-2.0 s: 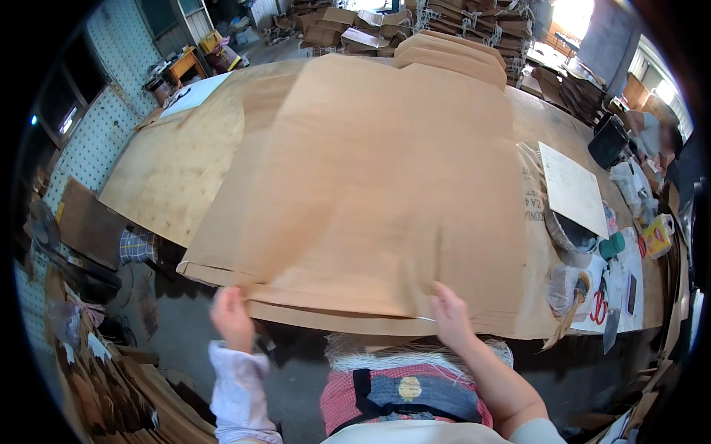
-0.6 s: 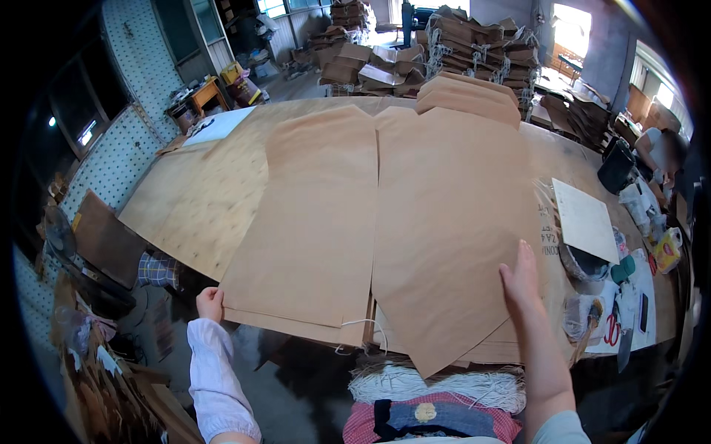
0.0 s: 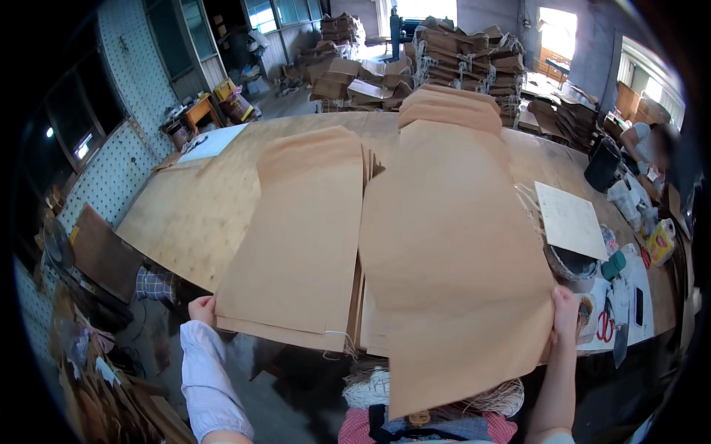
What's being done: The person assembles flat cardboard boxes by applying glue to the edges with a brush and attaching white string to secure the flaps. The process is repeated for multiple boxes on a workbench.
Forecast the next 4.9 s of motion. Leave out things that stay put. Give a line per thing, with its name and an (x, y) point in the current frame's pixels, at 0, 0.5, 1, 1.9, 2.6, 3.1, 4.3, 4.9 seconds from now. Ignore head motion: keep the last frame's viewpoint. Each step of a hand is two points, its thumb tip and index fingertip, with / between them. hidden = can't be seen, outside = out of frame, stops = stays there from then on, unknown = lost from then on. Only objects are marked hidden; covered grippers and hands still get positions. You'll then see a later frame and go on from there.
brown paper bag: (455, 261) (459, 265) (460, 251) (445, 271) stops
wooden-handled glue brush: (583, 313) (583, 313) (583, 313) (570, 328) (436, 321) (504, 327) (581, 316) (581, 316)
length of white string: hidden hidden hidden hidden hidden (429, 374) (460, 328) (459, 332)
left hand: (218, 299)/(219, 298) (207, 283)/(205, 285) (385, 326)/(378, 327) (431, 352)/(442, 328) (385, 382)/(385, 374) (380, 363)/(384, 354) (381, 320)/(378, 318) (381, 329)/(386, 322)
right hand: (555, 292)/(548, 292) (545, 336)/(539, 333) (533, 307)/(530, 302) (578, 338)/(574, 318) (432, 320)/(432, 321) (501, 321)/(508, 328) (522, 335)/(520, 331) (508, 340)/(517, 335)

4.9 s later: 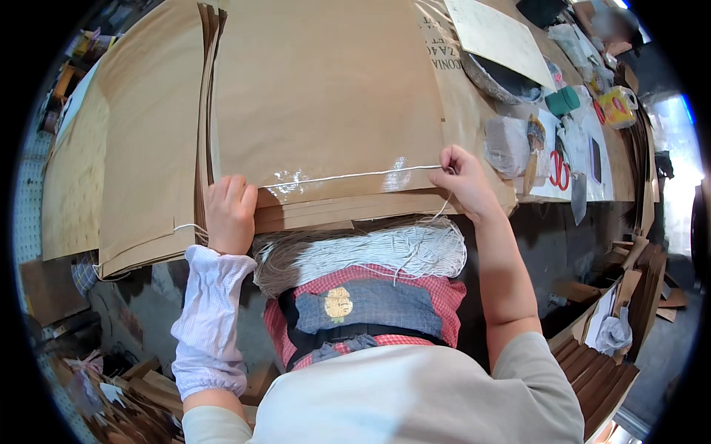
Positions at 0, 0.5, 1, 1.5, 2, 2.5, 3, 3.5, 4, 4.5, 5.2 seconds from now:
brown paper bag: (328, 100) (322, 93) (318, 96) (322, 94) (323, 73) (313, 72) (263, 89) (144, 133) (151, 158) stops
wooden-handled glue brush: (533, 153) (533, 153) (533, 153) (533, 153) (533, 153) (533, 153) (533, 153) (533, 153) (538, 151) (549, 90) (564, 65)
length of white string: (350, 175) (302, 182) (371, 177) (441, 175) (433, 160) (450, 203) (383, 224) (211, 212) (186, 228) stops
left hand: (247, 199)/(249, 189) (262, 203)/(262, 187) (249, 181)/(234, 172) (306, 219)/(265, 169) (248, 187)/(230, 168) (270, 221)/(244, 211) (202, 260)/(200, 259) (101, 252)/(102, 255) (244, 192)/(219, 167) (251, 208)/(235, 187) (285, 280)/(289, 269)
right hand: (428, 178)/(441, 170) (409, 171)/(409, 166) (402, 160)/(413, 160) (355, 199)/(371, 153) (424, 160)/(437, 152) (453, 188)/(444, 171) (406, 191)/(398, 184) (200, 213)/(197, 208) (541, 187)/(534, 158) (541, 83)/(543, 92) (558, 60)/(557, 76)

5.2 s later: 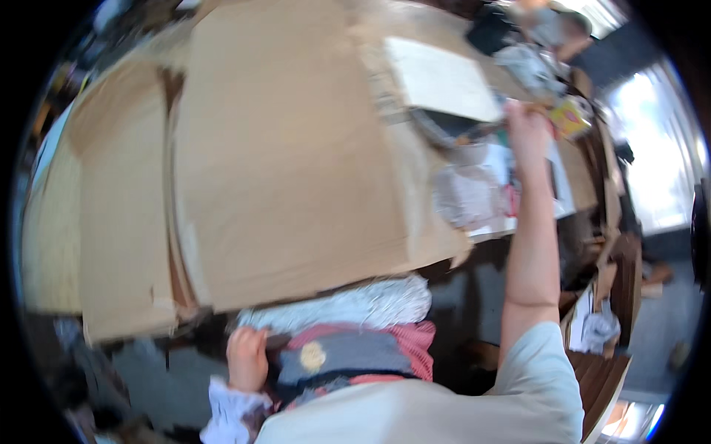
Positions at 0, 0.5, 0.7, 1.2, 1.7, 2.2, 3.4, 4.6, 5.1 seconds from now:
brown paper bag: (289, 150) (289, 150) (289, 150) (289, 150) (289, 150) (289, 150) (300, 166) (296, 157) (296, 157)
wooden-handled glue brush: (517, 114) (267, 262) (273, 259) (384, 223) (495, 194) (492, 210) stops
length of white string: hidden (296, 300) (300, 301) (299, 303) (276, 305) (290, 364) (328, 235) (435, 249) (435, 249)
left hand: (266, 340)/(268, 331) (245, 312)/(244, 306) (250, 310)/(247, 301) (244, 310)/(243, 302) (242, 310)/(241, 312) (218, 370)/(216, 363) (237, 274)/(250, 254) (266, 270)/(225, 239) (262, 263)/(219, 236)
right hand: (511, 109)/(510, 125) (273, 265)/(270, 254) (270, 265)/(270, 255) (381, 217)/(386, 220) (502, 209)/(499, 195) (382, 354)/(372, 352) (397, 235)/(418, 233) (377, 232)/(395, 202) (390, 212)/(405, 196)

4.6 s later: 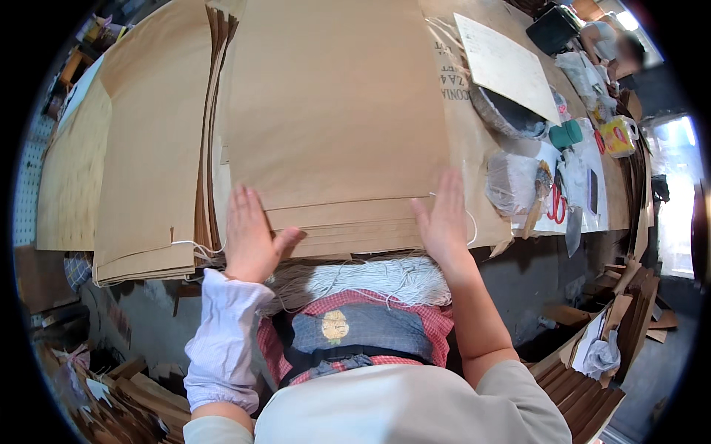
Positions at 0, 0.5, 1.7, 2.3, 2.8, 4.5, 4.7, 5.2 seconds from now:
brown paper bag: (339, 111) (339, 111) (146, 149) (152, 143) stops
wooden-handled glue brush: (538, 198) (538, 198) (538, 198) (539, 197) (533, 226) (534, 193) stops
length of white string: (472, 228) (472, 228) (231, 242) (187, 253) stops
length of white string: hidden hidden hidden hidden hidden (337, 307) (331, 279) (348, 190)
left hand: (292, 227)/(252, 190) (288, 220)/(245, 187) (96, 252)/(101, 259) (196, 279)/(191, 281) (320, 293)/(316, 291) (287, 323)/(281, 320) (221, 280)/(219, 278) (251, 201)/(248, 201)
right hand: (415, 201)/(439, 173) (430, 183)/(448, 168) (219, 209)/(214, 204) (536, 225)/(527, 199) (542, 218)/(541, 216) (421, 289)/(412, 270) (434, 285)/(427, 278) (434, 194)/(437, 189)

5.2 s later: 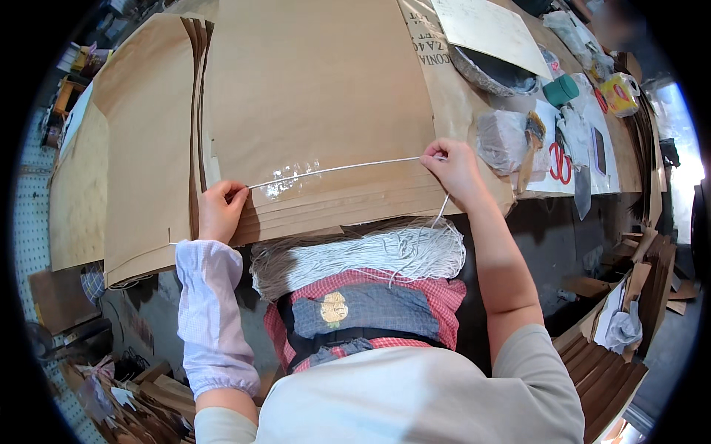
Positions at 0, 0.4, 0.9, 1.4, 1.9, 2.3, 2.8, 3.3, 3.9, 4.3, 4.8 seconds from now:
brown paper bag: (320, 100) (320, 100) (316, 96) (311, 90) (314, 90) (314, 90) (312, 84) (149, 145) (145, 149) stops
wooden-handled glue brush: (530, 150) (530, 150) (530, 150) (530, 150) (530, 150) (530, 150) (530, 150) (530, 150) (530, 150) (561, 146) (544, 76)
length of white string: (339, 168) (340, 167) (343, 169) hidden hidden hidden (485, 214) (250, 243) (167, 255) stops
left hand: (244, 189)/(242, 189) (246, 199)/(251, 187) (256, 203)/(266, 187) (257, 186)/(250, 182) (295, 201)/(252, 171) (280, 196)/(240, 173) (252, 209)/(256, 203) (111, 271)/(117, 274) (115, 250)/(108, 247) (241, 198)/(219, 181) (306, 281)/(302, 275)
right hand: (426, 161)/(430, 156) (421, 170)/(442, 165) (423, 171)/(437, 165) (403, 153)/(408, 148) (384, 176)/(402, 139) (424, 155)/(437, 137) (479, 176)/(464, 151) (250, 190)/(242, 177) (442, 194)/(434, 187) (553, 145)/(558, 140) (536, 61)/(542, 78)

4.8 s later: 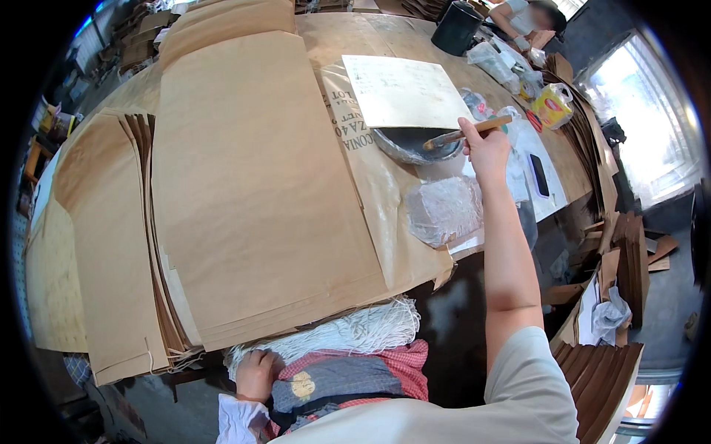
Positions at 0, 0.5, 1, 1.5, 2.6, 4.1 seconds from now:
wooden-handled glue brush: (467, 132) (434, 151) (243, 301) (318, 266) (457, 217) (457, 217)
length of white string: hidden hidden (270, 342) (272, 344) (276, 378) (374, 303)
left hand: (278, 366)/(273, 361) (247, 366)/(247, 362) (233, 346)/(231, 339) (231, 345)/(229, 336) (196, 386)/(194, 387) (216, 301)/(210, 295)
right hand: (458, 118)/(466, 132) (448, 129)/(444, 140) (240, 307)/(233, 297) (306, 268)/(312, 267) (361, 355)/(350, 351) (348, 253)/(350, 249)

